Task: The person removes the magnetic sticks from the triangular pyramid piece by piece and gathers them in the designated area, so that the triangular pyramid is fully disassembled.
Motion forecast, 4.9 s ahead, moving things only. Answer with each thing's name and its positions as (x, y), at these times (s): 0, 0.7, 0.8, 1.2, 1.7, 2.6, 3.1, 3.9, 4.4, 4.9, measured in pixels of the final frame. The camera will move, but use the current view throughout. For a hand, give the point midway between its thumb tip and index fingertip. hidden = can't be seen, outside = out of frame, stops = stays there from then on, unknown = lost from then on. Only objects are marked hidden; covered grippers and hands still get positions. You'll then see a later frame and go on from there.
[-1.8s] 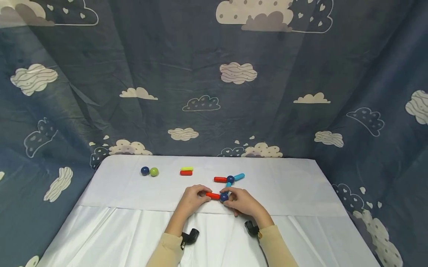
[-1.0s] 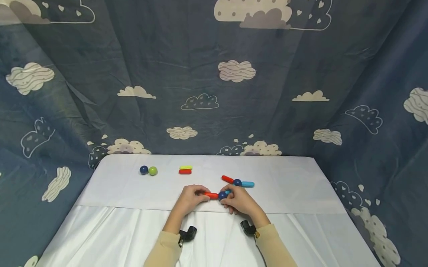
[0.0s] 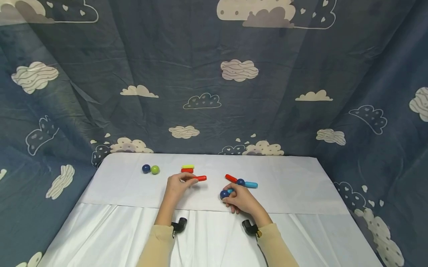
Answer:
red magnetic stick: (200, 179) (186, 175) stops
dark blue magnetic ball: (224, 195) (224, 195) (224, 195) (224, 194) (224, 195) (215, 195) (215, 195) (187, 173) (155, 161) (138, 161)
light blue magnetic stick: (251, 185) (251, 185) (251, 184) (251, 185) (251, 185) (248, 193) stops
left hand: (203, 178) (189, 174) (189, 174) (190, 174) (200, 180) (224, 194) (223, 194) (194, 171) (162, 160) (146, 160)

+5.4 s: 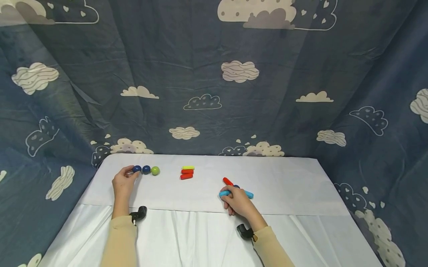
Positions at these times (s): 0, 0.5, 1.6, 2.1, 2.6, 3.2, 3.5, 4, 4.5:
red magnetic stick: (228, 182) (228, 182) (224, 184) (213, 191) (211, 193) (212, 195) stops
dark blue magnetic ball: (236, 187) (236, 187) (232, 188) (224, 193) (222, 194) (222, 192) (223, 193) (224, 195) (224, 196)
light blue magnetic stick: (247, 194) (248, 194) (244, 193) (235, 194) (232, 194) (229, 188) stops
light blue magnetic stick: (225, 193) (226, 193) (222, 196) (216, 205) (216, 207) (222, 205) (224, 206) (227, 210) (227, 211)
left hand: (144, 169) (144, 171) (176, 165) (213, 187) (216, 192) (217, 195) stops
right hand: (227, 193) (227, 194) (224, 198) (219, 207) (218, 209) (228, 188) (226, 192) (226, 195) (225, 196)

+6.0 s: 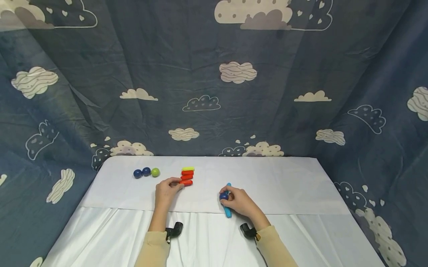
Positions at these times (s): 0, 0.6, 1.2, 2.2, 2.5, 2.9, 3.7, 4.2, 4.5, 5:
dark blue magnetic ball: (224, 196) (223, 196) (223, 196) (215, 200) (215, 200) (218, 199) (222, 196) stops
light blue magnetic stick: (228, 186) (228, 186) (228, 186) (212, 191) (209, 194) (208, 195) (211, 198) (203, 192) (192, 188) (185, 187)
light blue magnetic stick: (227, 211) (227, 211) (227, 211) (224, 203) (223, 201) (226, 200) (230, 197) stops
left hand: (189, 181) (188, 182) (193, 178) (217, 189) (217, 192) (218, 193) (218, 196) (208, 190) (198, 187) (191, 184)

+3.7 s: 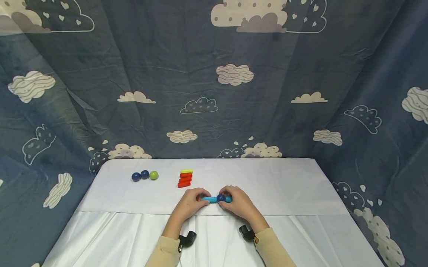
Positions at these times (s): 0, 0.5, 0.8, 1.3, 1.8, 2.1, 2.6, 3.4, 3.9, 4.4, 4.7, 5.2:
dark blue magnetic ball: (221, 198) (221, 198) (221, 198) (221, 198) (221, 198) (221, 197) (215, 199) (208, 194) (207, 195) (195, 186) (167, 178) (143, 180)
light blue magnetic stick: (210, 200) (201, 193) (191, 190) (184, 189) stops
light blue magnetic stick: (229, 199) (229, 199) (229, 199) (229, 198) (230, 198) (230, 198) (225, 200) (220, 195) stops
left hand: (216, 198) (207, 192) (196, 189) (189, 187) (189, 187) (204, 188) (223, 199) (216, 193) (216, 195) (202, 185) (175, 177) (151, 179)

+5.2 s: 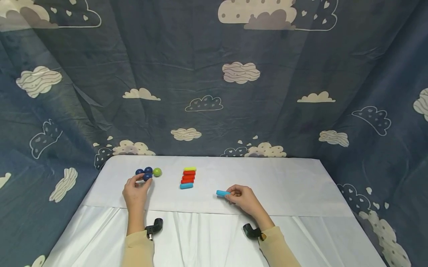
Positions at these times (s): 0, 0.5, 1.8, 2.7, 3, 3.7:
light blue magnetic stick: (223, 193) (223, 193) (223, 194) (207, 189) (196, 187) (187, 189)
left hand: (154, 176) (150, 179) (212, 182) (209, 189) (197, 186) (190, 187)
right hand: (232, 194) (232, 194) (231, 194) (216, 188) (207, 186) (198, 188)

